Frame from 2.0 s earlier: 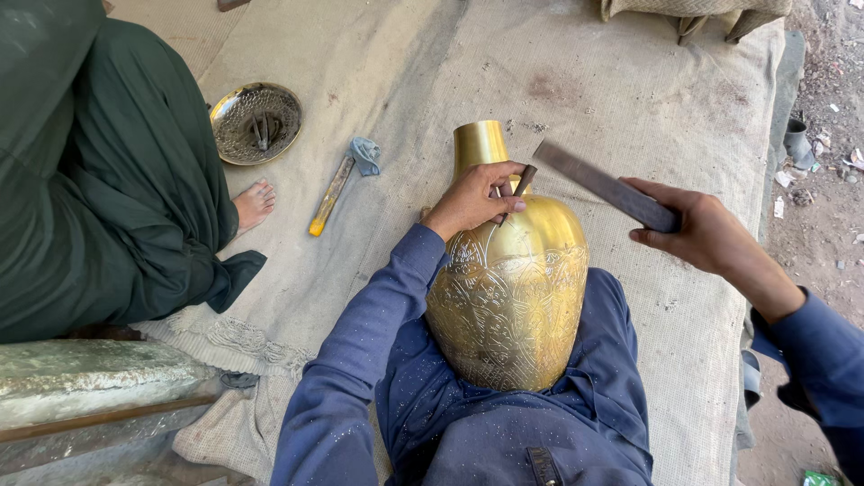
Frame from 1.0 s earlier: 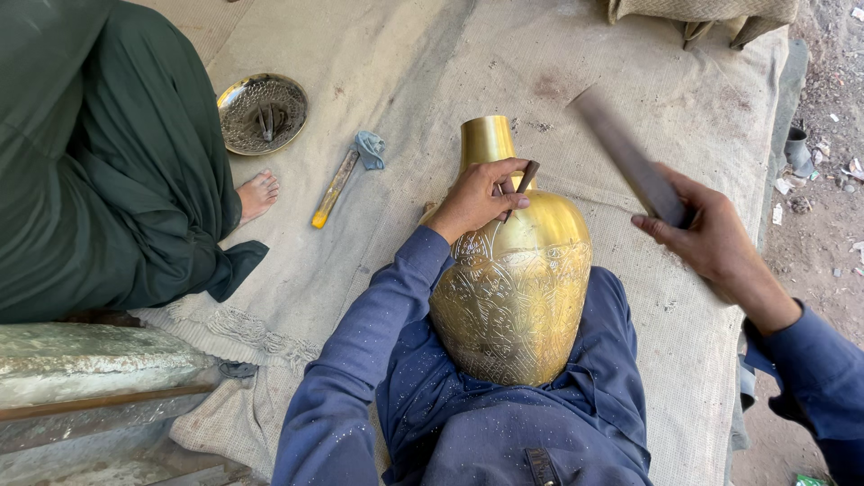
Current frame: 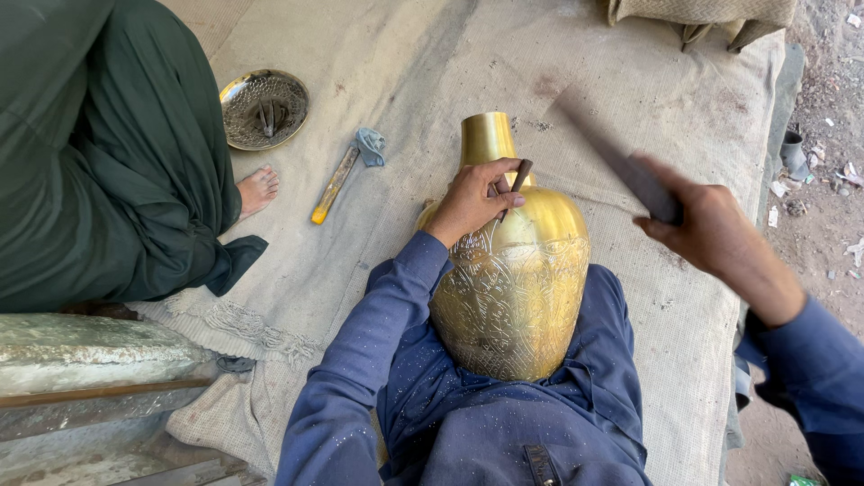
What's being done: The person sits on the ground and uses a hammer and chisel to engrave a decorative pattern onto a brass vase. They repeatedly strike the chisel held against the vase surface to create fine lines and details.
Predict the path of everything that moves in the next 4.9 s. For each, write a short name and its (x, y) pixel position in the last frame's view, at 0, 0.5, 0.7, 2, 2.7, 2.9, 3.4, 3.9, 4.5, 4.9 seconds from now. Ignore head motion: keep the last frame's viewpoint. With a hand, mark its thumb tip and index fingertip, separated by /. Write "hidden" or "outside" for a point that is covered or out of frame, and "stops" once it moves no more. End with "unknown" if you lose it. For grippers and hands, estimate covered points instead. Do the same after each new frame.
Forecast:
small metal chisel: (516, 186) (514, 191) (513, 191) (507, 196) (503, 200) (503, 202) (499, 205) (497, 206) (494, 207) (470, 186)
dark wooden hammer stick: (635, 175) (627, 200) (630, 176) (621, 183) (622, 188) (643, 200) (643, 193) (635, 187) (623, 186) (623, 197)
left hand: (522, 200)/(525, 165) (521, 203)/(523, 171) (520, 202)/(518, 167) (516, 210)/(512, 175) (515, 211)/(508, 179) (514, 213)/(505, 181) (512, 214)/(501, 183) (509, 213)/(496, 184) (504, 217)/(492, 190) (487, 185)/(473, 180)
right hand: (632, 224)/(634, 154) (633, 239)/(625, 180) (629, 228)/(630, 159) (624, 225)/(618, 163) (620, 225)/(611, 161) (625, 236)/(608, 173) (622, 226)/(609, 169) (619, 213)/(599, 162) (604, 226)/(584, 155) (604, 206)/(589, 158)

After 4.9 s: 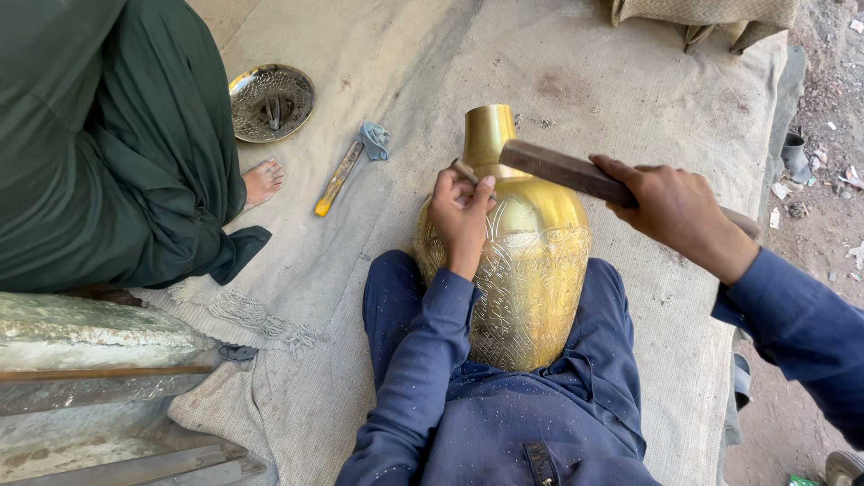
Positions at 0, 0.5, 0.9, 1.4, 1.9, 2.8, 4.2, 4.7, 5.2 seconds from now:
small metal chisel: (473, 178) (488, 171) (486, 173) (489, 174) (490, 173) (495, 177) (504, 180) stops
dark wooden hammer stick: (624, 190) (592, 106) (607, 84) (601, 93) (582, 95) (604, 112) (619, 128) (613, 133) (598, 129)
left hand: (489, 178)/(476, 173) (500, 172)/(481, 154) (501, 173)/(478, 155) (504, 176)/(482, 155) (506, 176)/(485, 155) (511, 180)/(490, 159) (517, 186)/(502, 161) (522, 190)/(505, 164) (523, 192)/(508, 166)
right hand: (605, 199)/(591, 151) (568, 131)/(553, 68) (567, 125)/(532, 95) (560, 129)/(520, 83) (550, 132)/(521, 68) (560, 152)/(532, 94) (574, 166)/(548, 108) (567, 162)/(555, 102) (570, 155)/(564, 84)

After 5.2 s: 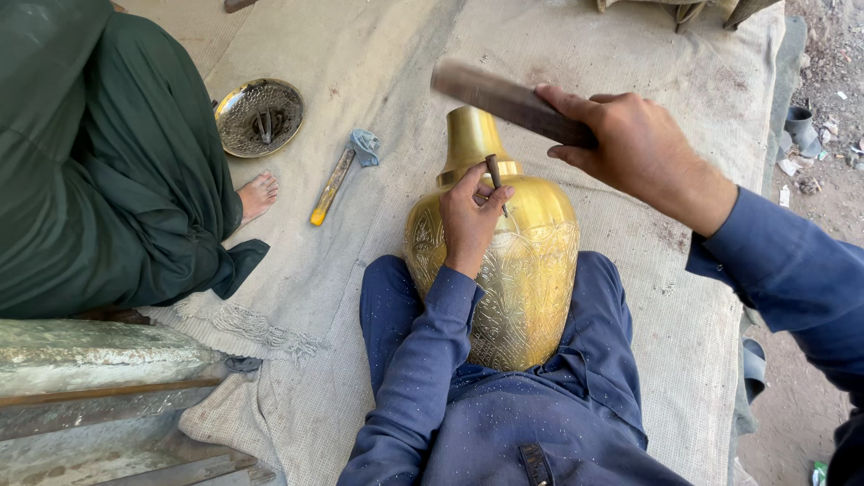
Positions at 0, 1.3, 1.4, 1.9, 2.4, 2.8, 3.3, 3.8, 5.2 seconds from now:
small metal chisel: (497, 182) (507, 193) (506, 190) (510, 192) (513, 192) (495, 194) (378, 254) (392, 251) (399, 260)
dark wooden hammer stick: (567, 124) (620, 163) (582, 143) (590, 145) (605, 168) (615, 192) (646, 346) (638, 337) (638, 337)
left hand: (512, 190)/(495, 164) (521, 197)/(506, 170) (519, 199)/(506, 171) (523, 201)/(510, 172) (525, 204)/(512, 174) (508, 202)/(497, 175) (373, 236)/(382, 235) (396, 240)/(404, 230) (403, 246)/(407, 243)
right hand: (551, 150)/(537, 80) (587, 196)/(565, 143) (563, 168)/(554, 101) (571, 168)/(572, 92) (597, 201)/(581, 147) (610, 229)/(612, 166) (625, 335)/(657, 329) (579, 186)/(573, 192) (634, 297)/(641, 288)

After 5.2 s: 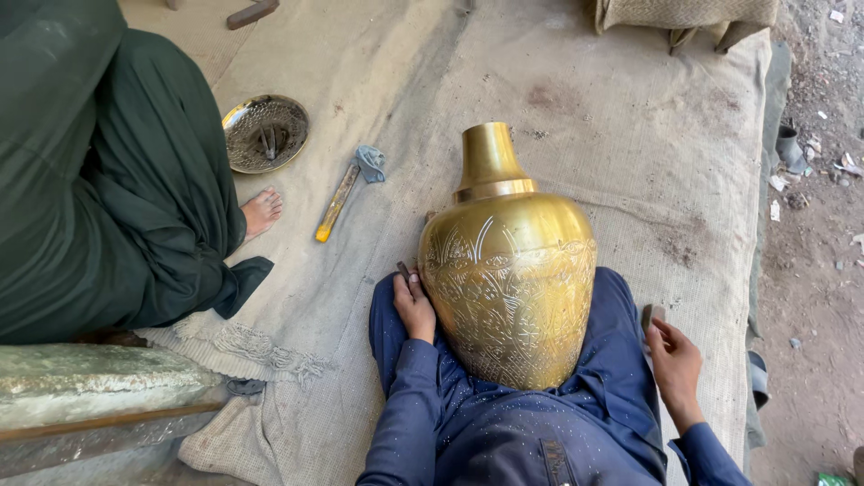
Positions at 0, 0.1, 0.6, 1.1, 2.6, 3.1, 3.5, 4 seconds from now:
small metal chisel: (406, 277) (404, 276) (407, 234) (395, 242) (467, 245) (469, 242) (473, 237) (499, 220)
dark wooden hammer stick: (652, 354) (652, 354) (652, 354) (652, 354) (647, 259) (563, 185) (616, 185) (627, 178)
left hand: (411, 263)/(415, 260) (410, 263)/(414, 261) (412, 224)/(427, 216) (400, 231)/(413, 232) (484, 246)/(468, 239) (486, 238)/(469, 238) (492, 237)/(475, 232) (512, 232)/(503, 203)
right hand: (642, 313)/(648, 303) (647, 338)/(672, 328) (601, 277)/(594, 263) (590, 264)/(559, 266) (630, 295)/(651, 245) (560, 212)/(525, 156) (558, 204)/(500, 168) (608, 211)/(586, 156)

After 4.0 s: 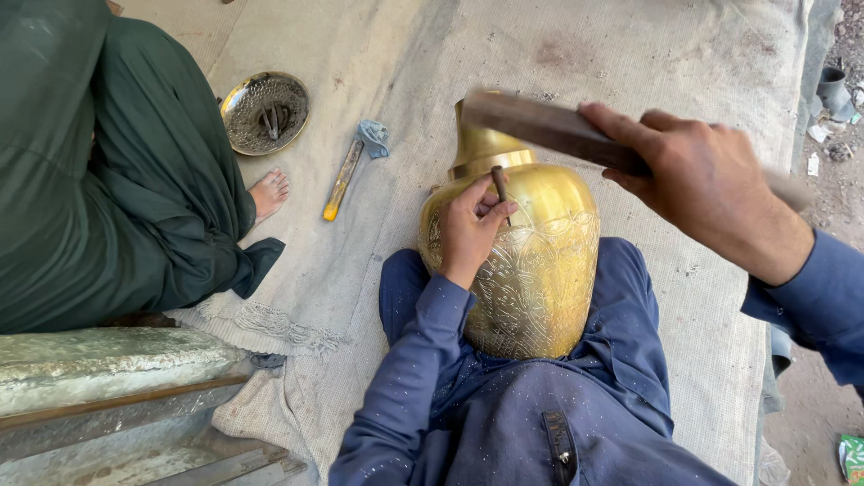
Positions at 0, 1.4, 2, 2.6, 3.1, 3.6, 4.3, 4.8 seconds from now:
small metal chisel: (504, 193) (498, 191) (474, 206) (478, 206) (495, 195) (513, 190) (535, 201) (538, 201)
dark wooden hammer stick: (628, 149) (638, 170) (618, 170) (620, 153) (631, 139) (648, 155) (618, 256) (637, 232)
left hand: (517, 204)/(507, 175) (510, 202)/(499, 176) (493, 207)/(468, 194) (497, 205)/(478, 200) (511, 202)/(490, 174) (522, 206)/(515, 171) (529, 220)/(551, 183) (531, 220)/(550, 186)
right hand: (614, 181)/(590, 124) (607, 184)/(594, 110) (594, 182)/(545, 144) (558, 173)/(499, 143) (592, 171)/(548, 119) (627, 198)/(629, 115) (602, 290)/(631, 237) (617, 268)/(642, 225)

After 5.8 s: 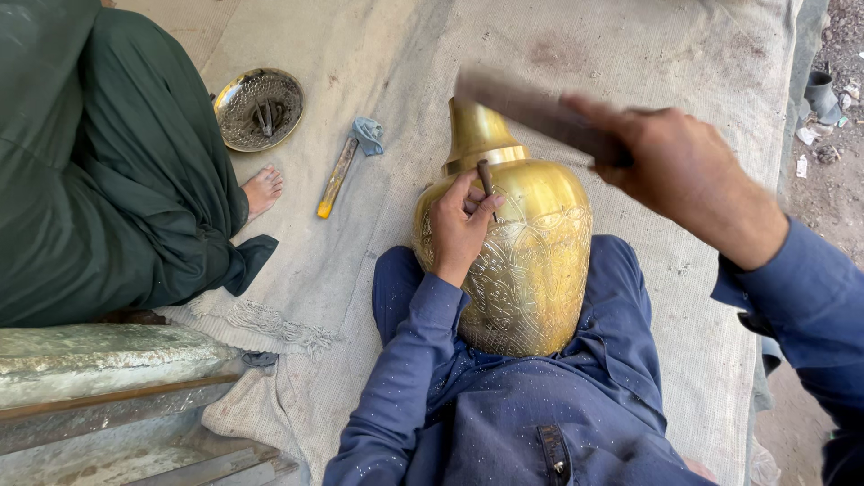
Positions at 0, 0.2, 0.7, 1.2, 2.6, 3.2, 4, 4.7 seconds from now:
small metal chisel: (489, 188) (484, 191) (426, 202) (501, 166) (514, 168) (510, 166) (506, 174) (461, 173)
dark wooden hammer stick: (594, 135) (574, 128) (618, 269) (630, 253) (612, 165) (612, 128) (621, 153) (615, 166)
left hand: (501, 198)/(488, 171) (500, 199)/(482, 174) (444, 206)/(429, 198) (511, 177)/(503, 143) (521, 182)/(518, 143) (519, 182)/(514, 146) (518, 184)/(507, 150) (481, 174)/(463, 162)
right hand: (589, 169)/(562, 102) (569, 167)/(546, 104) (591, 279)/(612, 252) (614, 283)/(644, 228) (609, 191)/(606, 122) (597, 169)/(602, 93) (588, 175)/(574, 106) (594, 196)/(575, 132)

